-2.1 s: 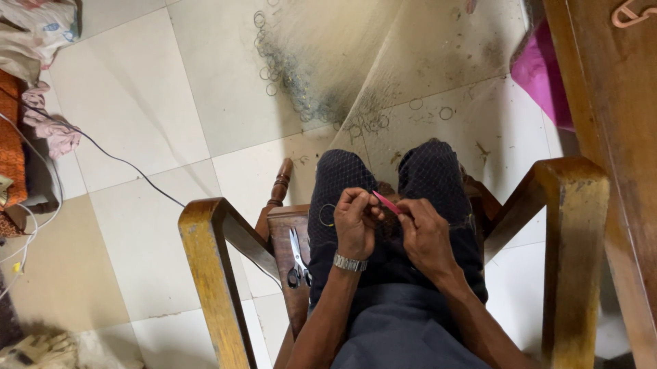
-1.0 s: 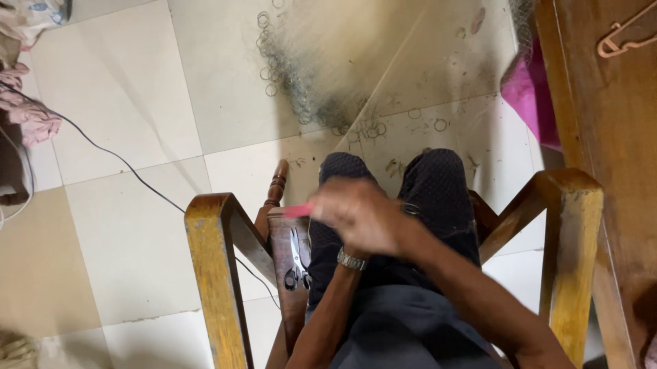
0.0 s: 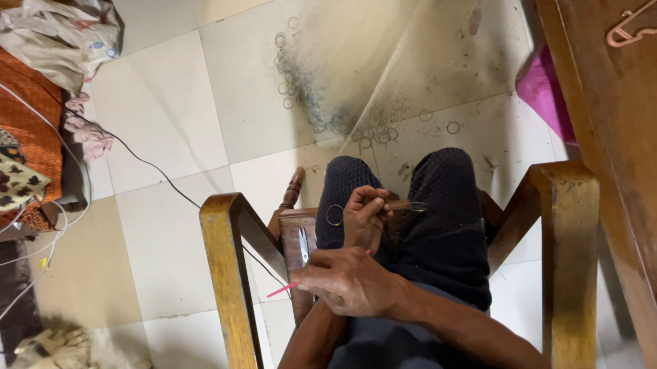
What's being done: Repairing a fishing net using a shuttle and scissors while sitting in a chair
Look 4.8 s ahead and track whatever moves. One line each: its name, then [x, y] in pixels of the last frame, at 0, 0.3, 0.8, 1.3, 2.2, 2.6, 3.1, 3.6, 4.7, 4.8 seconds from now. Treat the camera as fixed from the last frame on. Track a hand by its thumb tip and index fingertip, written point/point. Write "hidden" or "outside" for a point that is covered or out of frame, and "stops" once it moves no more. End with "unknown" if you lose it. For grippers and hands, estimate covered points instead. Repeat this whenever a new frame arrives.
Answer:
pink netting shuttle: [300, 283] [307, 283] [315, 284] [331, 298] [366, 237] [379, 251] [382, 247] [401, 227] [399, 232] [397, 232]
black-handled scissors: [305, 251] [305, 251] [305, 251] [305, 251] [305, 251] [305, 253] [295, 256] [340, 230] [446, 195] [442, 193]
translucent fishing net with rings: [374, 105] [373, 107] [370, 107] [371, 106] [367, 117] [373, 111] stops
left hand: [382, 201]/[374, 196] [380, 205]/[376, 189] [378, 199]/[377, 197] [380, 207]/[380, 211] [340, 223]/[341, 219] [312, 266]/[298, 259] [303, 268]/[296, 265] [355, 242]/[346, 232] [394, 182]/[395, 181] [391, 183]/[392, 182]
right hand: [303, 283]/[294, 279] [319, 280]/[300, 285] [325, 281]/[305, 282] [332, 300]/[318, 296] [368, 241]/[364, 239] [378, 249]/[377, 246] [376, 259]/[365, 251] [392, 237]/[378, 242] [414, 220]/[423, 199] [413, 217]/[422, 194]

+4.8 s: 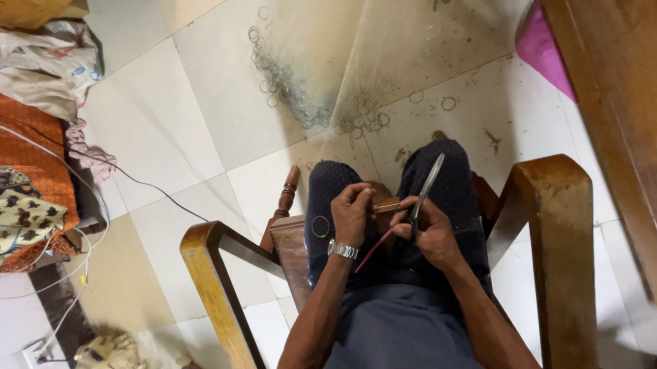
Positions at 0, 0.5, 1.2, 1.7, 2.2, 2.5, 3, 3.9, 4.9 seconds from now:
pink netting shuttle: [377, 246] [379, 237] [380, 233] [375, 237] [369, 238] [369, 238] [378, 232] hidden [374, 232]
black-handled scissors: [421, 200] [401, 178] [392, 172] [396, 177] [397, 194] [397, 186] [406, 191] [401, 192] [392, 192]
left hand: [369, 190]/[371, 188] [369, 201]/[370, 201] [369, 205]/[371, 202] [364, 205]/[367, 202] [356, 199]/[359, 192] [356, 202]/[357, 196] [362, 210]/[361, 202] [374, 191]/[378, 193] [359, 192]/[358, 193]
right hand: [392, 228]/[400, 202] [375, 203]/[386, 181] [371, 200]/[379, 178] [374, 202]/[381, 180] [368, 215]/[379, 197] [364, 208]/[378, 191] [375, 208]/[388, 191] [370, 213]/[380, 194] [367, 218]/[374, 196]

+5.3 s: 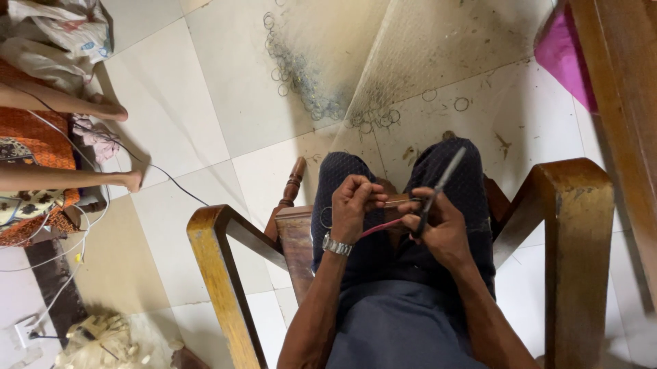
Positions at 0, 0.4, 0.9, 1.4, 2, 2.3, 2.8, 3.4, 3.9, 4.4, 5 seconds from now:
pink netting shuttle: [382, 227] [382, 227] [382, 227] [382, 227] [382, 227] [382, 227] [382, 227] [375, 248] [394, 266] [384, 265] [402, 246]
black-handled scissors: [435, 193] [409, 231] [391, 221] [390, 220] [390, 252] [376, 253] [275, 278] [302, 242] [285, 249] [299, 265] [299, 265]
left hand: [369, 183]/[370, 185] [369, 187]/[373, 191] [371, 187]/[373, 191] [377, 188]/[380, 192] [366, 184]/[366, 190] [345, 221]/[356, 212] [284, 265]/[303, 268] [309, 251]/[294, 244] [291, 253]/[287, 248] [384, 223]/[397, 209] [378, 211]/[382, 207]
right hand: [402, 217]/[414, 193] [412, 262]/[391, 243] [391, 242]/[379, 237] [385, 241]/[380, 234] [388, 291]/[381, 272] [367, 284]/[372, 253] [374, 285]/[353, 279] [385, 246]/[382, 249] [409, 281]/[404, 265] [391, 282]/[385, 286] [408, 261]/[397, 255]

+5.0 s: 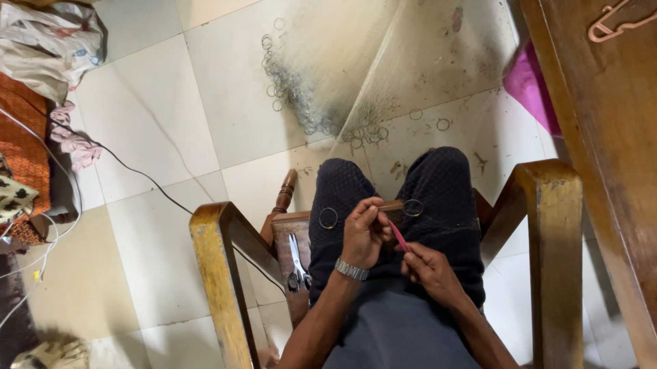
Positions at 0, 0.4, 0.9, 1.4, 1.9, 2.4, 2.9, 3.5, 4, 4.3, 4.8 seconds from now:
pink netting shuttle: [400, 240] [407, 230] [397, 223] [387, 214] [383, 214] [431, 210] [474, 230] [301, 328] [280, 337] [276, 339] [288, 326]
left hand: [378, 207]/[381, 204] [378, 207]/[382, 201] [371, 207]/[375, 202] [362, 198]/[366, 193] [363, 196]/[367, 191] [365, 210]/[368, 206] [374, 210]/[378, 206] [369, 198]/[379, 199] [361, 191]/[361, 190] [361, 190]/[364, 189] [388, 210]/[380, 201]
right hand: [407, 254]/[394, 250] [409, 241]/[409, 256] [394, 244]/[388, 220] [384, 228]/[379, 238] [390, 231]/[379, 229] [420, 216]/[419, 209] [453, 233]/[447, 218] [312, 328]/[297, 323] [294, 336]/[279, 329] [290, 337]/[277, 331] [298, 330]/[281, 321]

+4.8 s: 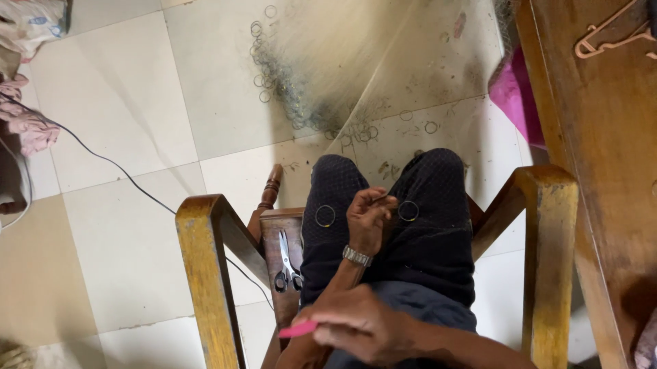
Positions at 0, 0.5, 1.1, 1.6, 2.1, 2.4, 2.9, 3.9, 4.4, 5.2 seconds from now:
pink netting shuttle: [302, 329] [541, 235] [412, 182] [397, 171] [397, 172] [389, 177] [363, 200] [251, 311] [249, 317] [235, 327]
translucent fishing net with rings: [355, 107] [339, 113] [343, 110] [349, 109] [359, 110] [357, 110] [341, 113] [357, 116] [354, 119] [349, 119]
left hand: [386, 208]/[379, 199] [399, 200]/[398, 204] [381, 197]/[377, 199] [377, 201]/[372, 204] [377, 204]/[374, 206] [380, 202]/[376, 205] [379, 200]/[370, 202] [371, 202]/[366, 204] [370, 206]/[366, 207] [372, 206]/[370, 203]
right hand: [314, 333]/[294, 324] [530, 253]/[516, 226] [432, 187]/[423, 180] [415, 157]/[410, 165] [402, 165]/[407, 169] [394, 172]/[396, 174] [370, 201]/[372, 195] [271, 305]/[260, 302] [266, 307]/[267, 309] [254, 317]/[250, 316]

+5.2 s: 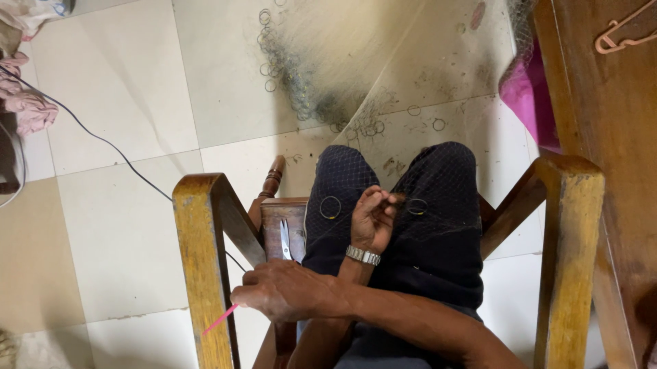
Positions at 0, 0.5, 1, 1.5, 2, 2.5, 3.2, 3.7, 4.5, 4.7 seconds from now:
pink netting shuttle: [230, 311] [229, 325] [229, 346] [219, 326] [218, 323] [225, 324] [224, 325] [228, 330] [246, 306] [245, 307]
left hand: [381, 194]/[378, 190] [389, 203]/[384, 196] [388, 198]/[383, 195] [386, 200]/[379, 196] [386, 195]/[381, 192] [382, 195]/[379, 194] [383, 192]/[379, 193] [379, 185]/[378, 188] [374, 180]/[374, 183] [374, 178]/[373, 182]
right hand: [251, 301]/[247, 299] [261, 311]/[246, 312] [253, 327]/[247, 326] [246, 309]/[236, 311] [246, 306]/[235, 309] [252, 307]/[239, 307] [251, 306]/[237, 307] [237, 303]/[239, 307] [259, 286]/[257, 290] [258, 288]/[255, 290]

